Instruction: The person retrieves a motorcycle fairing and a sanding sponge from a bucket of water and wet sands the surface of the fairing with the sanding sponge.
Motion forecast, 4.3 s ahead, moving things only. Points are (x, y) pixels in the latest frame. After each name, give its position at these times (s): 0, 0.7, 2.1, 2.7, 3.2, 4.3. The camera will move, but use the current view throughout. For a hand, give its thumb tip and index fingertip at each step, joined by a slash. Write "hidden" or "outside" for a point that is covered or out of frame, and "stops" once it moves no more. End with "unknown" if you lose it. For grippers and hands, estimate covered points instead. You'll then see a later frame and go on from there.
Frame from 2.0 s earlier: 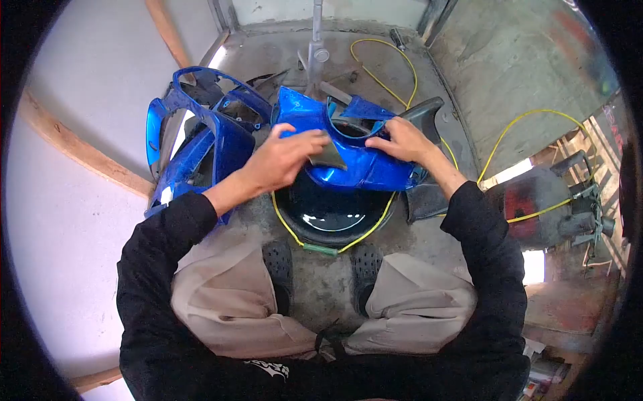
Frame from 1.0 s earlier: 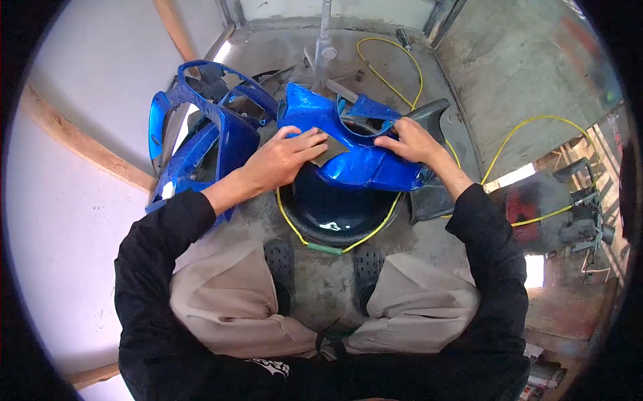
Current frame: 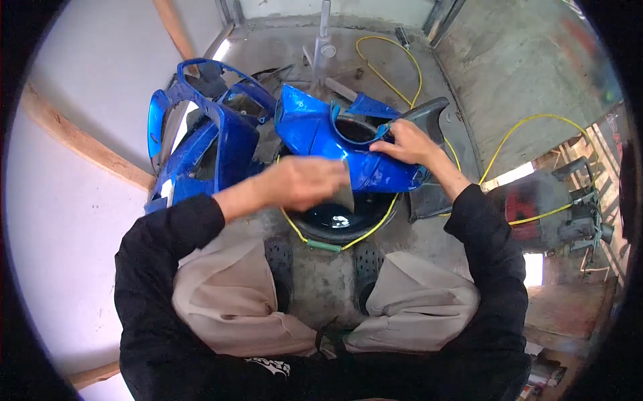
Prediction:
gray sanding sponge sheet: (342, 188) (339, 167) (342, 149) (338, 146) (347, 159) (338, 143)
left hand: (320, 190)/(339, 183) (313, 175)/(330, 166) (318, 160)/(337, 141) (328, 162)/(342, 146) (323, 167)/(345, 150) (324, 152)/(331, 141)
right hand: (369, 149)/(388, 140) (369, 145)/(390, 137) (365, 139)/(368, 134) (365, 144)/(365, 164) (374, 148)/(376, 171) (368, 150)/(373, 165)

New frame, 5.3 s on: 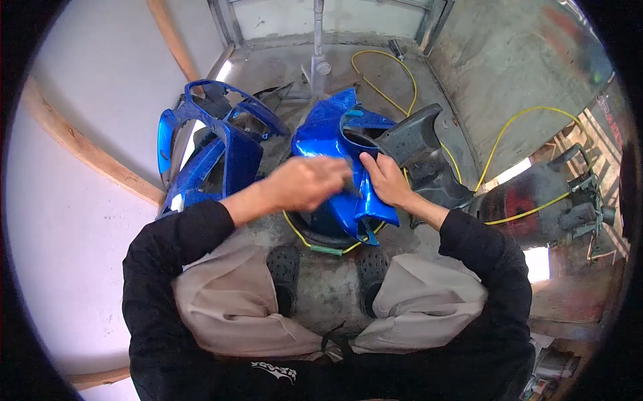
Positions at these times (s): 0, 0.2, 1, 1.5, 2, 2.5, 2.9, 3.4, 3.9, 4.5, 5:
blue motorcycle handlebar fairing: (345, 155) (348, 162) (345, 160) (342, 162) (345, 167) (367, 154) (368, 153) (366, 153) (359, 170) (356, 170) (354, 173)
gray sanding sponge sheet: (350, 183) (343, 174) (324, 149) (324, 155) (310, 148) (348, 146) (355, 142) (355, 149) (347, 174) (332, 164) (337, 167)
left hand: (334, 188)/(343, 175) (324, 180)/(337, 166) (311, 162)/(326, 145) (305, 164)/(319, 153) (298, 162)/(308, 148) (329, 155)/(348, 140) (337, 151)/(352, 139) (337, 158)/(348, 146) (326, 193)/(343, 174) (316, 180)/(329, 168) (326, 179)/(336, 171)
right hand: (362, 153)/(360, 162) (367, 151)/(366, 162) (361, 155)/(360, 163) (353, 155)/(356, 165) (357, 161)/(361, 168) (389, 136)/(397, 147) (372, 132)/(391, 135) (358, 131)/(378, 135) (351, 159)/(375, 158) stops

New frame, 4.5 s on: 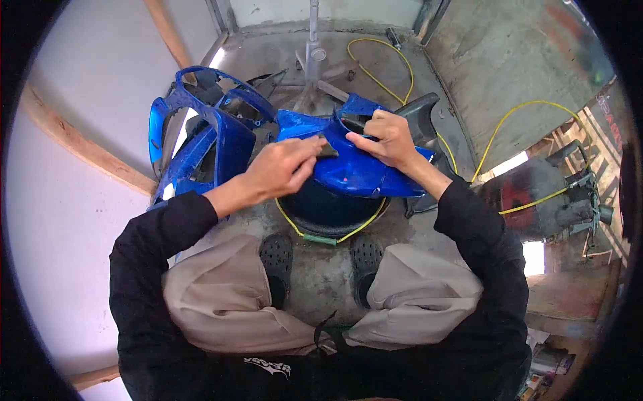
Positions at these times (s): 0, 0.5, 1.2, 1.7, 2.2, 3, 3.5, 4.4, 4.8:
gray sanding sponge sheet: (327, 150) (332, 154) (352, 193) (350, 186) (346, 177) (343, 176) (335, 160) (349, 189) (328, 150)
left hand: (310, 167)/(323, 155) (320, 166)/(331, 158) (336, 201)/(349, 191) (330, 197)/(342, 186) (327, 187)/(339, 175) (325, 188)/(331, 179) (318, 177)/(330, 166) (330, 200)/(341, 193) (321, 180)/(330, 174)

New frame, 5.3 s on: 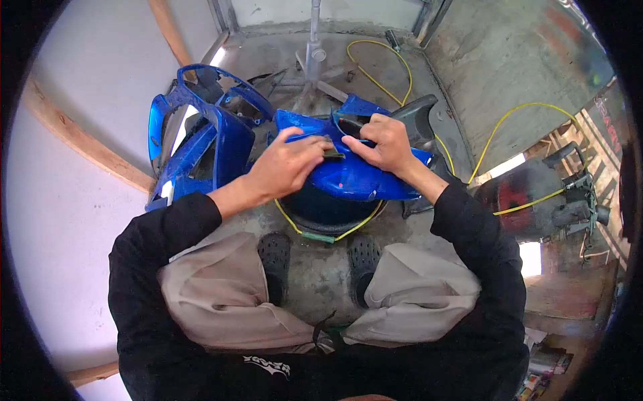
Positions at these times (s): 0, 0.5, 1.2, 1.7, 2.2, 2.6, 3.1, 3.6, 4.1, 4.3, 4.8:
gray sanding sponge sheet: (332, 150) (341, 170) (346, 177) (342, 168) (337, 159) (335, 161) (353, 185) (356, 187) (346, 169) (337, 154) (343, 160)
left hand: (316, 165)/(326, 155) (319, 179)/(333, 171) (323, 184)/(333, 179) (320, 181)/(338, 169) (322, 177)/(331, 166) (325, 166)/(329, 153) (331, 190)/(347, 178) (332, 195)/(348, 182) (322, 181)/(335, 168) (321, 170)/(332, 153) (318, 181)/(334, 167)

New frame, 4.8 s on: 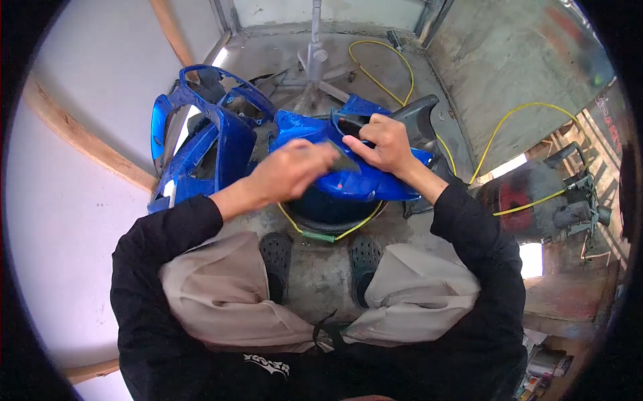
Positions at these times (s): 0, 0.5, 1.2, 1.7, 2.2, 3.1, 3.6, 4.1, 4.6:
gray sanding sponge sheet: (343, 159) (351, 184) (340, 158) (335, 151) (352, 188) (337, 158) (355, 192) (353, 187) (345, 170)
left hand: (318, 181)/(334, 166) (327, 187)/(341, 174) (320, 178)/(332, 163) (317, 161)/(327, 150) (329, 188)/(343, 173) (321, 173)/(331, 159) (336, 198)/(352, 185) (333, 198)/(347, 182) (324, 187)/(339, 173)

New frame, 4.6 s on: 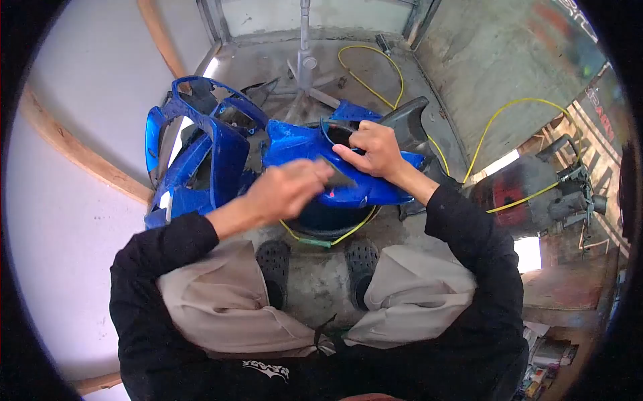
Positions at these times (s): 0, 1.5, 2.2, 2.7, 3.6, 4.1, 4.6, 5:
gray sanding sponge sheet: (338, 175) (346, 203) (326, 157) (345, 190) (336, 172) (345, 198) (330, 175) (334, 176)
left hand: (318, 193)/(332, 179) (327, 214)/(348, 204) (313, 171)/(320, 154) (321, 200)/(335, 188) (319, 186)/(327, 172) (326, 210)/(345, 200) (314, 189)/(321, 175) (311, 185)/(321, 169)

